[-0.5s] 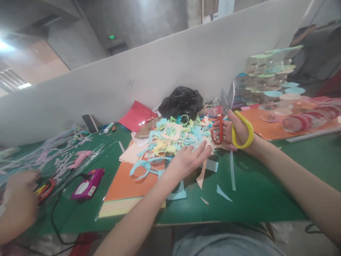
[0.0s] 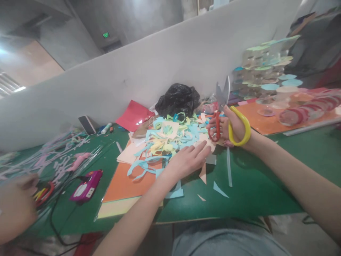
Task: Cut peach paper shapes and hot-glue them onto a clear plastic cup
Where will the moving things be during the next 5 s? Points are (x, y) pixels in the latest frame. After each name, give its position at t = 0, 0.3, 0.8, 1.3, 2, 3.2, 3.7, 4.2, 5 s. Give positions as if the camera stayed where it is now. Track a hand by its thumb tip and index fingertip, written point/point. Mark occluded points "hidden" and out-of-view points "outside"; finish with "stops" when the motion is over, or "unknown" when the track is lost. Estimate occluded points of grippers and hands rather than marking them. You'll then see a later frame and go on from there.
scissors with yellow and red handles: (224, 116) (224, 116) (223, 117) (222, 116) (223, 117) (207, 138) (205, 140) (204, 139) (205, 142)
peach paper piece: (207, 144) (206, 144) (206, 145) (206, 146) (206, 144) (167, 126) (173, 130) stops
left hand: (200, 158)/(208, 149) (199, 157)/(204, 151) (201, 157)/(203, 151) (199, 157)/(204, 153) (200, 154)/(203, 149) (167, 127)/(165, 122) (175, 130)/(170, 123) (177, 131)/(174, 123) (174, 131)/(171, 124)
right hand: (223, 104)/(213, 120) (223, 107)/(212, 120) (221, 108)/(212, 121) (222, 107)/(213, 120) (220, 106)/(213, 121) (198, 142)/(211, 159) (199, 144)/(211, 161) stops

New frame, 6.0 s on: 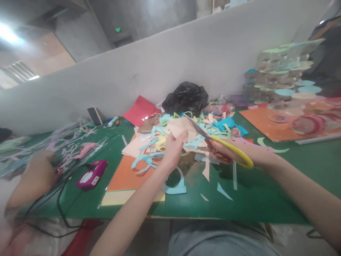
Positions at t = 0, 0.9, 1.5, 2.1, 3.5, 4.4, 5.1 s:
left hand: (187, 131)/(185, 125) (182, 128)/(182, 123) (182, 129)/(184, 129) (182, 129)/(185, 130) (188, 134)/(187, 136) (194, 139)/(193, 137) (184, 132)/(185, 137)
right hand: (210, 144)/(219, 159) (209, 146)/(216, 158) (208, 146)/(211, 160) (205, 142)/(217, 158) (213, 148)/(221, 156) (213, 147)/(224, 157) (215, 142)/(218, 154)

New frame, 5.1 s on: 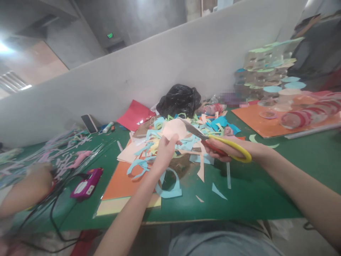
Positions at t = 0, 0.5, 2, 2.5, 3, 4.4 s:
left hand: (177, 135)/(179, 140) (179, 135)/(180, 140) (176, 132)/(176, 137) (177, 132)/(177, 129) (178, 135)/(179, 137) (175, 131)/(178, 134)
right hand: (207, 144)/(211, 154) (206, 143)/(215, 155) (203, 146)/(221, 160) (199, 143)/(213, 157) (200, 144)/(216, 158) (200, 142)/(208, 156)

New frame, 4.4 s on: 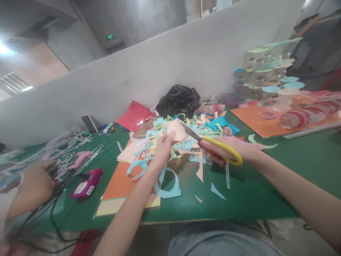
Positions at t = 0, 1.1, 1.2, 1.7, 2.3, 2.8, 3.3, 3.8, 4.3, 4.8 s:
left hand: (175, 131)/(178, 134) (173, 131)/(177, 132) (171, 130)/(175, 130) (171, 130)/(175, 129) (173, 131)/(173, 130) (175, 133)/(177, 130) (176, 134)/(177, 128) (177, 134)/(178, 129) (175, 133)/(177, 130) (180, 135)/(180, 131)
right hand: (199, 142)/(207, 156) (199, 148)/(212, 156) (199, 145)/(210, 157) (198, 146)/(209, 159) (198, 146)/(215, 160) (198, 144)/(207, 156) (198, 144)/(212, 160) (200, 149)/(211, 161) (198, 147)/(214, 158) (197, 143)/(208, 157)

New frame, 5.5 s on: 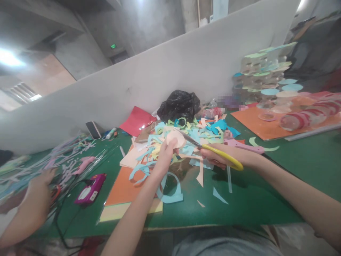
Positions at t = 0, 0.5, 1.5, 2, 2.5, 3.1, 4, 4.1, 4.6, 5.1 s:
scissors with yellow and red handles: (206, 148) (206, 147) (208, 143) (204, 142) (197, 143) (194, 161) stops
peach paper piece: (175, 139) (177, 140) (176, 140) (175, 140) (176, 139) (184, 144) (188, 146) (188, 146) (191, 148) (191, 147)
left hand: (176, 139)/(178, 139) (179, 139)/(181, 142) (179, 139)/(181, 140) (177, 138)/(176, 132) (177, 138)/(180, 137) (184, 144)/(184, 137) (189, 145)/(189, 143) (190, 145)/(190, 144) (187, 144)/(191, 145) (185, 144)/(191, 148)
right hand: (199, 153)/(216, 163) (195, 148)/(211, 162) (198, 149)/(208, 159) (199, 143)/(206, 157) (198, 144)/(203, 150) (199, 150)/(196, 148) (194, 148)/(190, 140) (194, 147)/(189, 141) (195, 143)/(189, 146) (195, 144)/(189, 143)

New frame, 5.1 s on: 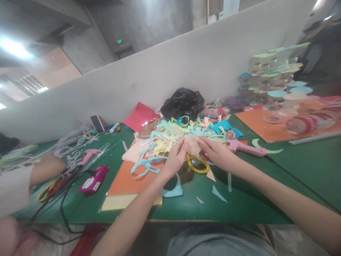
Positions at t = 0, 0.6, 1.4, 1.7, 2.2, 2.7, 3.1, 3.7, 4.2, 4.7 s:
left hand: (187, 141)/(192, 145) (187, 141)/(194, 142) (191, 148)/(193, 146) (191, 148)/(192, 145) (191, 148)/(193, 146) (191, 149)/(194, 148) (192, 149)/(194, 148) (192, 147)/(192, 147) stops
right hand: (197, 142)/(191, 141) (199, 140)/(194, 145) (203, 143)/(199, 138) (204, 142)/(202, 140) (204, 142)/(201, 139) (205, 141)/(202, 139) (205, 141)/(202, 139) (205, 140)/(202, 139) (201, 140)/(200, 139) (200, 141)/(202, 144)

